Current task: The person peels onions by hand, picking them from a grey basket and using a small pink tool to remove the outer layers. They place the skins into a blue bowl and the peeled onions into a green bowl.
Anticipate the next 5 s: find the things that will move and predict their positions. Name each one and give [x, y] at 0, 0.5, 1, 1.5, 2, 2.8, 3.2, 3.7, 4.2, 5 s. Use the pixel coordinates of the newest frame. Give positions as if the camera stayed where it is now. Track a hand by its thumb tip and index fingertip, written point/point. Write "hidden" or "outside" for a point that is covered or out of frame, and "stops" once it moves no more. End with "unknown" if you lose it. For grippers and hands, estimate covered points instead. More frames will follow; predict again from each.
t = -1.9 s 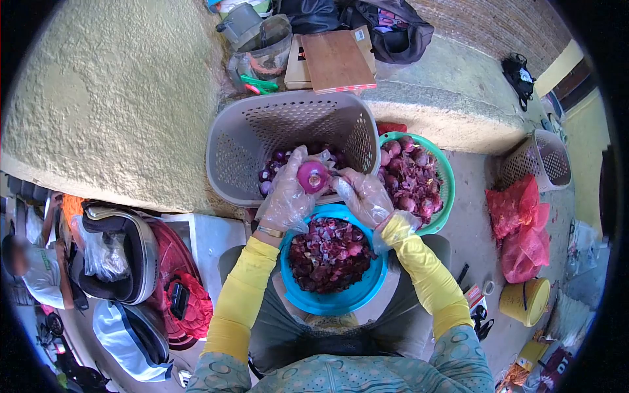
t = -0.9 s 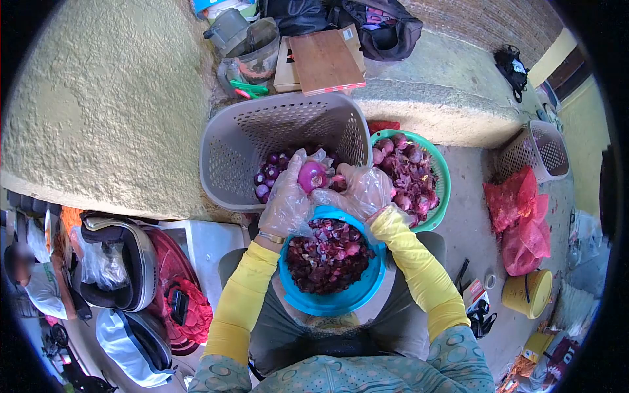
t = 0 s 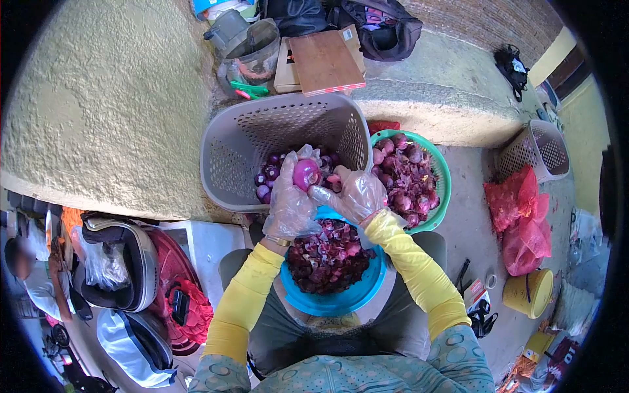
left hand: [291, 156]/[310, 149] [299, 158]/[315, 155] [296, 156]/[312, 154] [308, 163]/[319, 160] [317, 175]/[310, 158] [298, 163]/[320, 159] [288, 153]/[304, 149] [277, 158]/[305, 150] stops
right hand: [311, 196]/[338, 184] [315, 198]/[342, 178] [315, 197]/[337, 181] [318, 198]/[343, 181] [317, 196]/[337, 184] [316, 195]/[340, 184] [311, 192]/[334, 186] [312, 182]/[311, 192] [313, 184]/[315, 197] [312, 184]/[334, 190]

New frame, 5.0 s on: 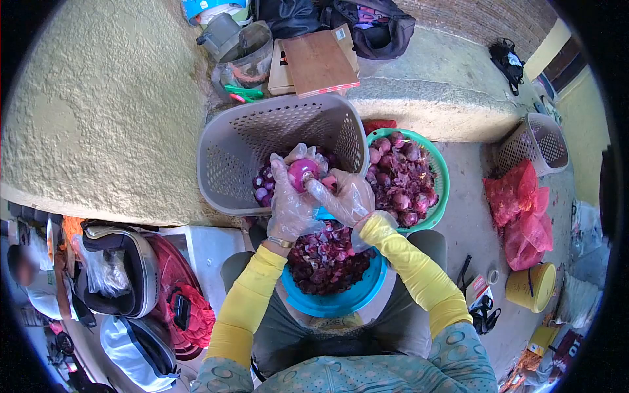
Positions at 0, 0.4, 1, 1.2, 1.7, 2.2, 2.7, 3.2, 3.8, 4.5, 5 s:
peeled red onion: [303, 174] [305, 176] [303, 176] [297, 174] [298, 171] [307, 172] [303, 169] [310, 178] [317, 174] [314, 171] [320, 177]
small pink knife: [329, 182] [330, 182] [325, 200] [329, 214] [366, 210] [361, 199] [356, 187] [350, 174] [345, 177] [356, 172] [358, 172]
left hand: [270, 161]/[302, 151] [270, 160]/[305, 152] [272, 156]/[302, 149] [268, 154]/[297, 148] [286, 158]/[300, 145] [324, 193]/[313, 150] [304, 178]/[312, 146] [323, 191]/[314, 155] [326, 184]/[319, 148] [331, 188]/[316, 149] [328, 186]/[326, 156]
right hand: [307, 186]/[330, 191] [311, 183]/[320, 194] [310, 203]/[322, 205] [314, 230]/[331, 224] [332, 251]/[350, 232] [348, 230]/[350, 224] [348, 232]/[352, 228] [340, 183]/[346, 182] [327, 185]/[342, 189] [336, 169]/[332, 172] [335, 172]/[334, 175]

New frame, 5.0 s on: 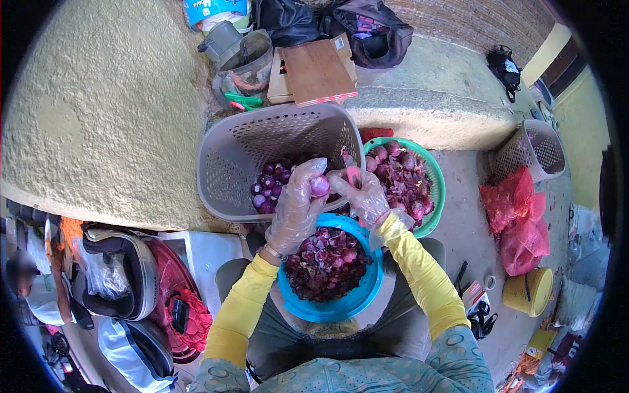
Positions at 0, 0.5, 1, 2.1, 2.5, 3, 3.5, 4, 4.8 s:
peeled red onion: [317, 186] [317, 184] [316, 181] [323, 171] [320, 175] [322, 177] [320, 178] [319, 180] [319, 186]
small pink knife: [354, 181] [348, 181] [347, 192] [344, 184] [341, 186] [342, 187] [340, 188] [341, 190] [341, 198]
left hand: [325, 194]/[323, 165] [322, 192]/[319, 165] [332, 196]/[315, 160] [305, 180]/[307, 164] [300, 178]/[302, 168] [305, 182]/[306, 166] [295, 174]/[299, 171] [300, 180]/[304, 175] [316, 204]/[323, 184]
right hand: [332, 181]/[331, 183] [322, 194]/[323, 183] [336, 175]/[323, 178] [327, 179]/[331, 158] [324, 182]/[328, 161] [325, 182]/[328, 164] [327, 182]/[325, 163] [333, 180]/[323, 166] [333, 177]/[316, 180]

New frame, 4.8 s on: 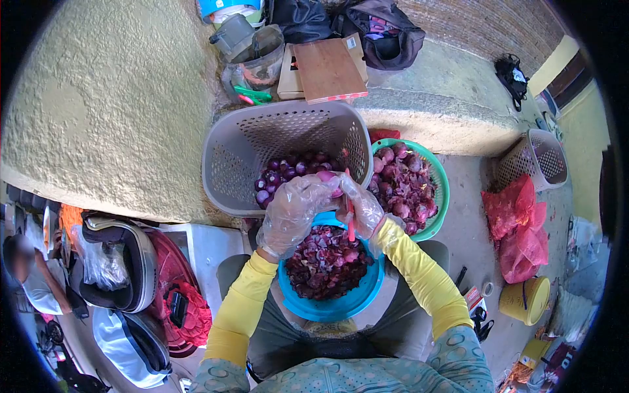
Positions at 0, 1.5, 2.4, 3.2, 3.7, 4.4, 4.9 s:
peeled red onion: [328, 184] [327, 185] [333, 186] [337, 185] [338, 194] [339, 195] [323, 198]
left hand: [325, 201]/[334, 182] [321, 198]/[322, 188] [313, 193]/[315, 189] [327, 209]/[313, 187] [338, 220]/[334, 183] [335, 208]/[326, 173] [334, 214]/[323, 172]
right hand: [343, 175]/[324, 178] [338, 180]/[326, 183] [348, 171]/[321, 170] [358, 165]/[327, 168] stops

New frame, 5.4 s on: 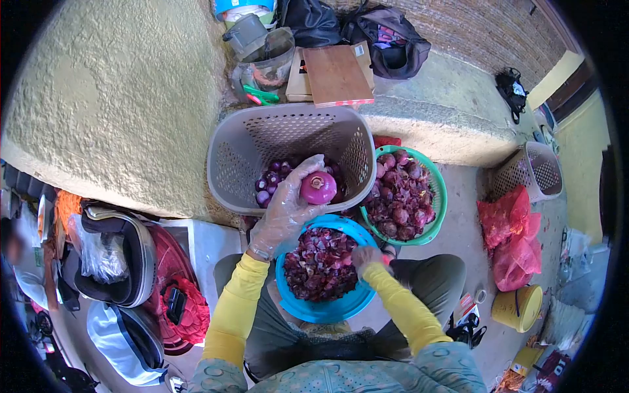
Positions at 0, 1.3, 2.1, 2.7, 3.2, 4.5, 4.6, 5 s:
peeled red onion: [318, 188] [309, 173] [312, 180] [332, 198] [332, 197] [328, 193] [326, 191] [331, 198]
small pink knife: [377, 258] [367, 213] [362, 220] [358, 205] [356, 207] [349, 216] [347, 221] [357, 201]
left hand: [326, 207]/[321, 164] [285, 154]/[316, 153] [287, 158]/[321, 165] [326, 177]/[342, 187] [320, 175]/[340, 187] [312, 171]/[334, 181] [309, 169]/[333, 179] [323, 178]/[336, 183]
right hand: [346, 265]/[352, 262] [343, 210]/[353, 217] [335, 238]/[360, 227] [333, 223]/[359, 209] [333, 218]/[357, 211] [329, 225]/[352, 217] [329, 236]/[351, 222] [332, 221]/[357, 206]

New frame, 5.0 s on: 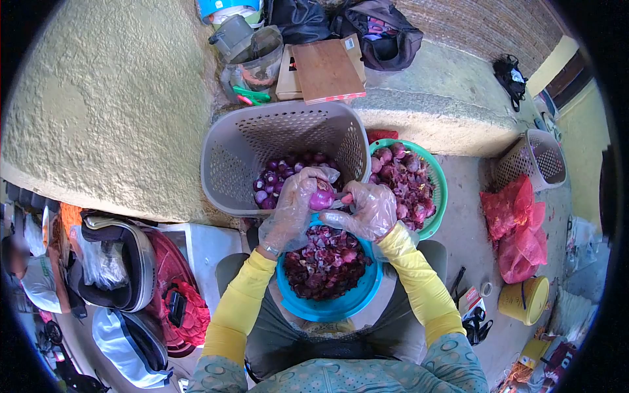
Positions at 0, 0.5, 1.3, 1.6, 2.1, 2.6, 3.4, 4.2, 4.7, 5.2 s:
small pink knife: [347, 199] [341, 208] [344, 201] [340, 207] [344, 196] [343, 202] [344, 207] [337, 221] [346, 200] [345, 196]
left hand: [310, 177]/[325, 182] [315, 180]/[327, 183] [312, 176]/[327, 188] [310, 178]/[324, 184] [327, 198]/[324, 183] [311, 182]/[323, 188] [316, 184]/[325, 187] [301, 171]/[319, 180] [313, 178]/[324, 188] [308, 176]/[326, 183]
right hand: [322, 221]/[348, 204] [320, 220]/[343, 209] [322, 213]/[345, 203] [320, 217]/[342, 208] [322, 213]/[348, 202] [321, 221]/[346, 204] [322, 225]/[347, 207] [321, 240]/[338, 220] [323, 219]/[347, 204] [323, 211]/[346, 202]

